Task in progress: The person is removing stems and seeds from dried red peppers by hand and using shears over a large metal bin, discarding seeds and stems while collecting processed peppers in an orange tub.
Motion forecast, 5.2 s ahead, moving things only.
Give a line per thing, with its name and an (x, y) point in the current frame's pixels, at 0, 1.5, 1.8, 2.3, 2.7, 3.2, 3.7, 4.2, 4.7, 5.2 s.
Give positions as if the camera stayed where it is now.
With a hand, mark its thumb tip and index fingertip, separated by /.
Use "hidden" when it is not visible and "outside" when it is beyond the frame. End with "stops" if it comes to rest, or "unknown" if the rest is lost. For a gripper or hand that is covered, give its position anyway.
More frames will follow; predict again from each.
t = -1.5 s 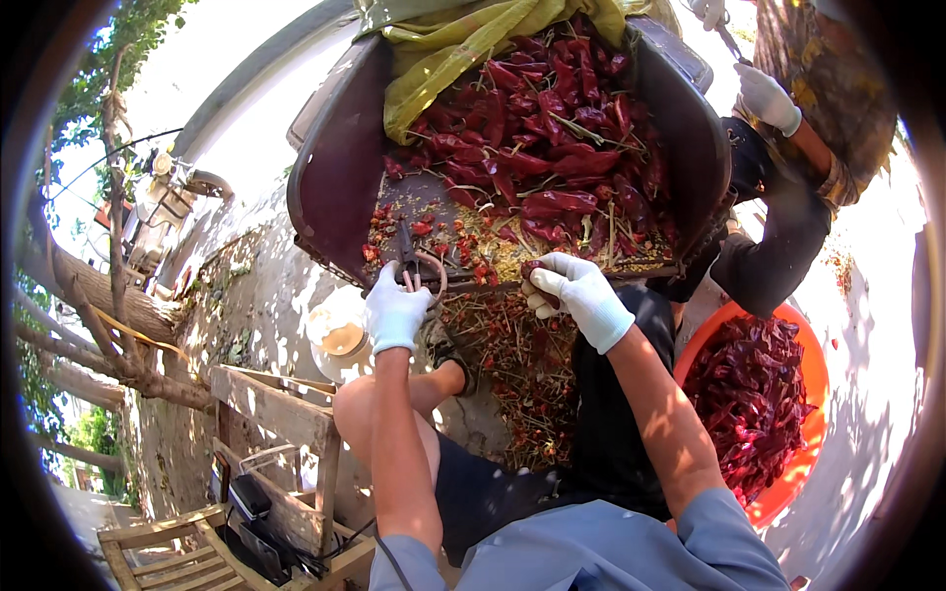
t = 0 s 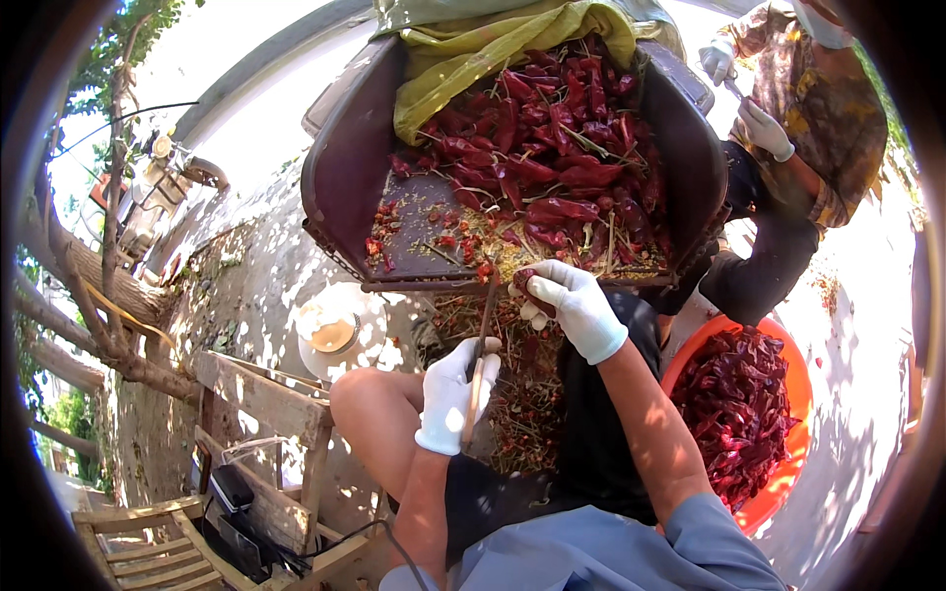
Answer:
pink-handled shears: (480, 352) (484, 320) (489, 320) (499, 321) (504, 353) (419, 241) stops
small dried red pepper: (532, 288) (523, 307) (521, 310) (524, 314) (535, 312) (540, 299) (540, 270) (505, 247) hidden hidden
left hand: (496, 360)/(493, 343) (485, 330)/(482, 300) (493, 334)/(491, 304) (495, 339)/(494, 322) (523, 348)/(517, 348) (419, 251)/(406, 239) (516, 265)/(510, 248) (484, 241)/(488, 228) (502, 248)/(500, 216) (545, 282)/(534, 251)
right hand: (531, 281)/(522, 278) (518, 291)/(509, 296) (517, 298)/(510, 301) (520, 303)/(513, 306) (530, 297)/(530, 292) (536, 298)/(532, 291) (552, 274)/(550, 272) (594, 228)/(595, 201) (563, 205)/(567, 205) (560, 250)/(558, 251)

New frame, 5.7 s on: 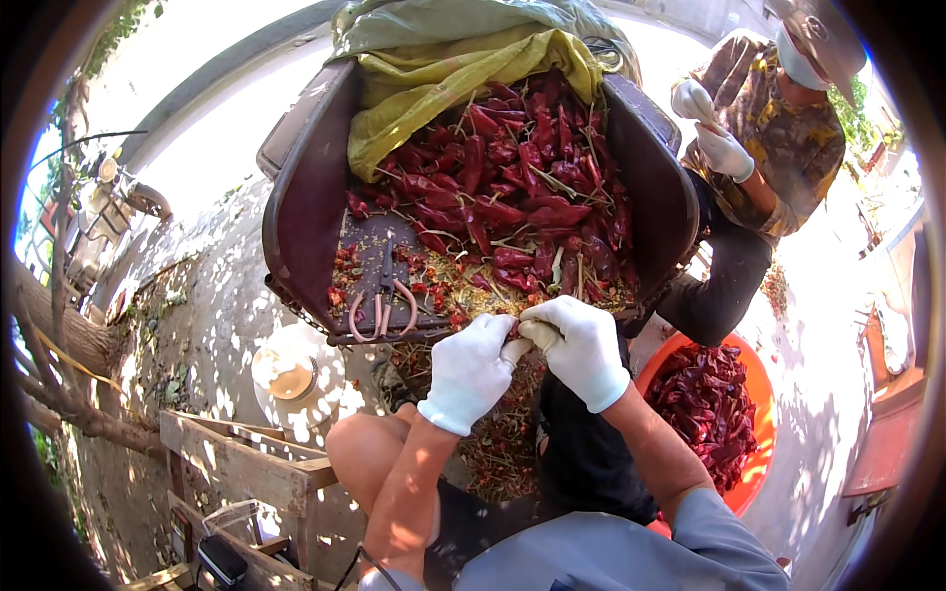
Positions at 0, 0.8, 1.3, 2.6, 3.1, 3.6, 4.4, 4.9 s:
handful of dried red peppers: (510, 331) (449, 333) (443, 315) (451, 330) (439, 330) (442, 327) (482, 333) (485, 335)
long dried red pepper: hidden hidden hidden hidden hidden (553, 272) (511, 272) (514, 314)
left hand: (521, 342)/(515, 324) (438, 296)/(452, 293) (470, 301)/(461, 283) (464, 323)/(467, 305) (460, 307)/(456, 301) (466, 303)/(468, 300) (497, 324)/(495, 284) (518, 334)/(507, 310)
right hand: (527, 324)/(529, 312) (523, 260)/(518, 251) (523, 254)/(527, 241) (544, 289)/(533, 278) (524, 284)/(530, 267) (544, 260)/(547, 248) (542, 287)/(546, 287) (540, 319)/(533, 301)

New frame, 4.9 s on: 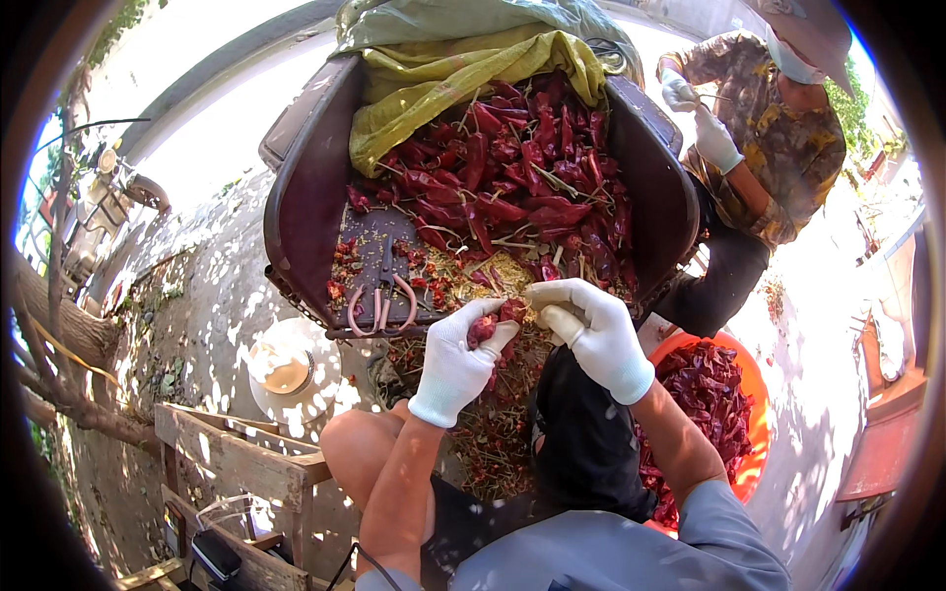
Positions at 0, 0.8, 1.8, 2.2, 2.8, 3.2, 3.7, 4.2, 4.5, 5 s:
handful of dried red peppers: (485, 331) (491, 350) (533, 404) (533, 413) (500, 406) (502, 416) (500, 416) (502, 427) (492, 429) (500, 428)
long dried red pepper: (514, 310) (521, 337) (560, 378) (556, 386) (550, 398) (559, 396) (553, 405) (546, 411) (553, 405) (564, 386)
left hand: (518, 330)/(507, 307) (522, 352)/(516, 333) (544, 390)/(544, 378) (537, 406)/(537, 396) (519, 394)/(521, 392) (527, 406)/(531, 403) (521, 403)/(525, 403) (523, 417)/(523, 415) (508, 414)/(514, 412) (533, 419)/(525, 396)
right hand: (541, 316)/(533, 298) (534, 324)/(525, 323) (575, 387)/(573, 375) (562, 407)/(556, 392) (542, 401)/(540, 377) (547, 396)/(537, 386) (538, 418)/(544, 385) (542, 418)/(540, 404) (545, 413)/(535, 407) (567, 392)/(549, 373)

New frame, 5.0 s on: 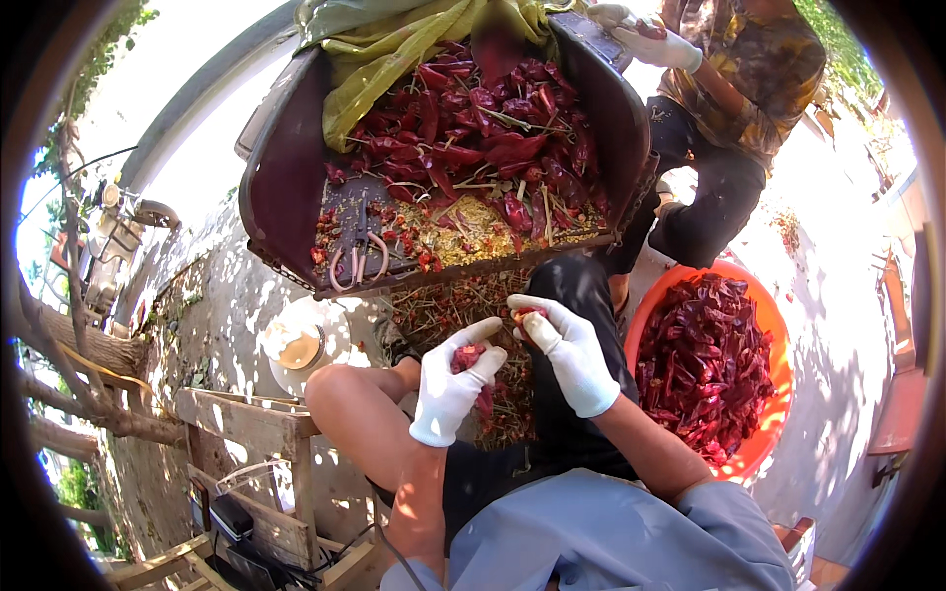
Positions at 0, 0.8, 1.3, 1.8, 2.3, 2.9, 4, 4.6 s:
pink-handled shears: (359, 245) (359, 245) (359, 245) (359, 245) (359, 245) (365, 237) (394, 255) (448, 284)
handful of dried red peppers: (470, 363) (430, 324) (469, 294) (484, 310) (662, 282) hidden hidden hidden
broad dried red pepper: (514, 213) (517, 203) (489, 275) (504, 292) (675, 426) (583, 296) (480, 227) (489, 219)
left hand: (500, 351)/(495, 330) (449, 316)/(444, 288) (509, 296)/(498, 260) (513, 309)/(501, 283) (668, 303)/(653, 260) (376, 255)/(368, 241) (420, 290)/(390, 246) (453, 303)/(445, 274)
right hand: (530, 319)/(514, 303) (517, 213)/(524, 203) (513, 273)/(507, 268) (502, 308)/(504, 266) (659, 419)/(622, 382) (573, 258)/(550, 249) (490, 238)/(476, 222) (498, 231)/(485, 208)

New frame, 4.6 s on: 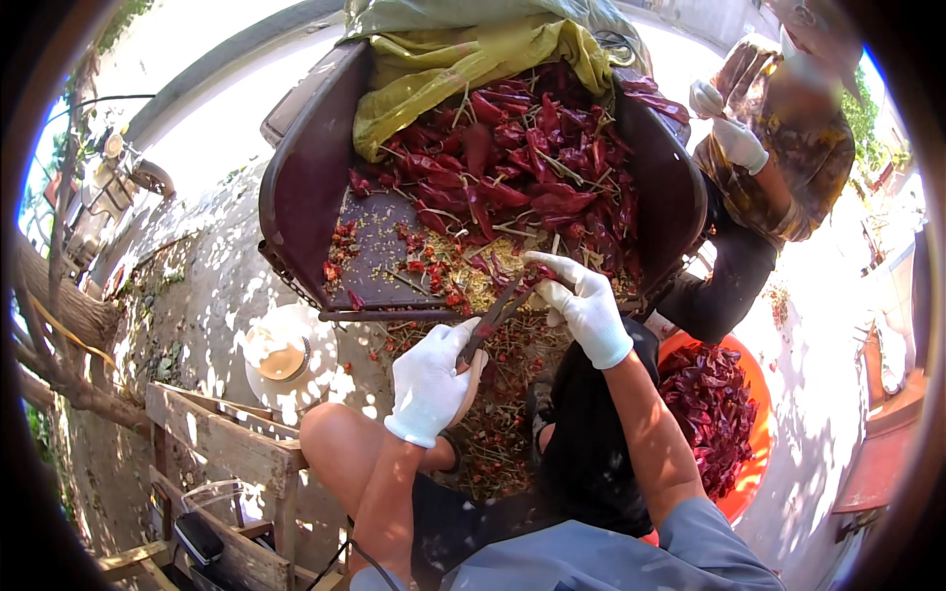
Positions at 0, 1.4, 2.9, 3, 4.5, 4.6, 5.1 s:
pink-handled shears: (482, 334) (481, 347) (530, 300) (534, 301) (486, 339) (486, 339) (500, 344)
broad dried red pepper: (541, 275) (543, 287) hidden hidden (556, 291) (556, 292) (546, 289)
left hand: (482, 353)/(478, 322) (485, 360)/(482, 343) (559, 327)/(556, 318) (563, 324)/(564, 318) (495, 351)/(495, 326) (494, 351)/(495, 327) (524, 364)/(525, 344)
right hand: (541, 286)/(530, 259) (553, 297)/(536, 275) (635, 237)/(627, 207) (646, 235)/(639, 206) (560, 277)/(546, 274) (559, 277)/(545, 275) (555, 272)/(543, 276)

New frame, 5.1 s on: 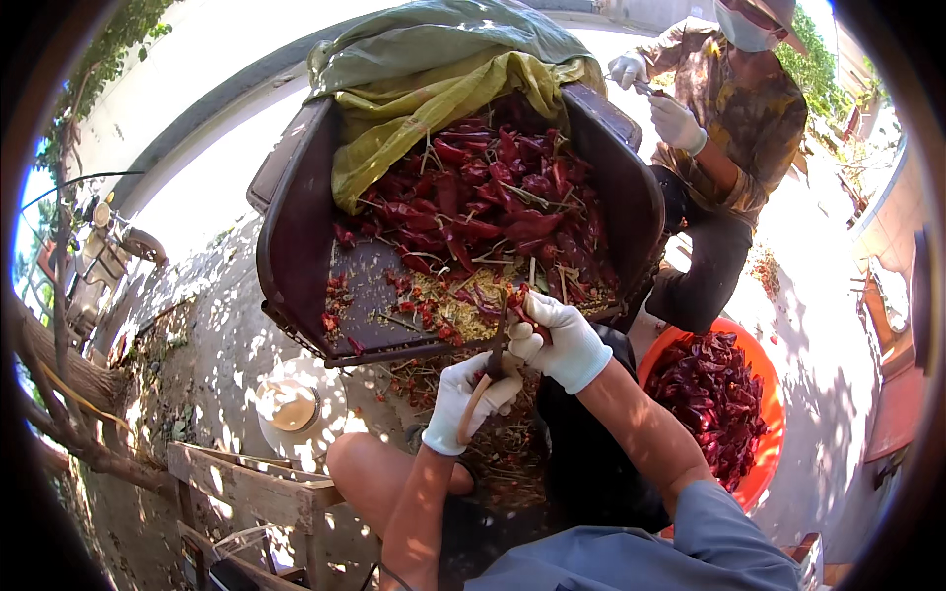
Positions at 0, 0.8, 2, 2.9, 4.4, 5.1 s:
pink-handled shears: (491, 366) (375, 309) stops
broad dried red pepper: (525, 310) (540, 306) (499, 342) (382, 374) (495, 395) hidden
thin dark red pepper: hidden (489, 310) (461, 336) hidden hidden hidden
left hand: (517, 382)/(516, 363) (379, 313)/(368, 305) (438, 322)/(447, 313) (353, 347)/(357, 326) (520, 395)/(523, 379) (512, 397)/(513, 380)
right hand: (530, 294)/(521, 298) (538, 302)/(530, 291) (497, 335)/(487, 316) (500, 415)/(494, 404) (526, 425)/(513, 421) (526, 386)/(517, 376)

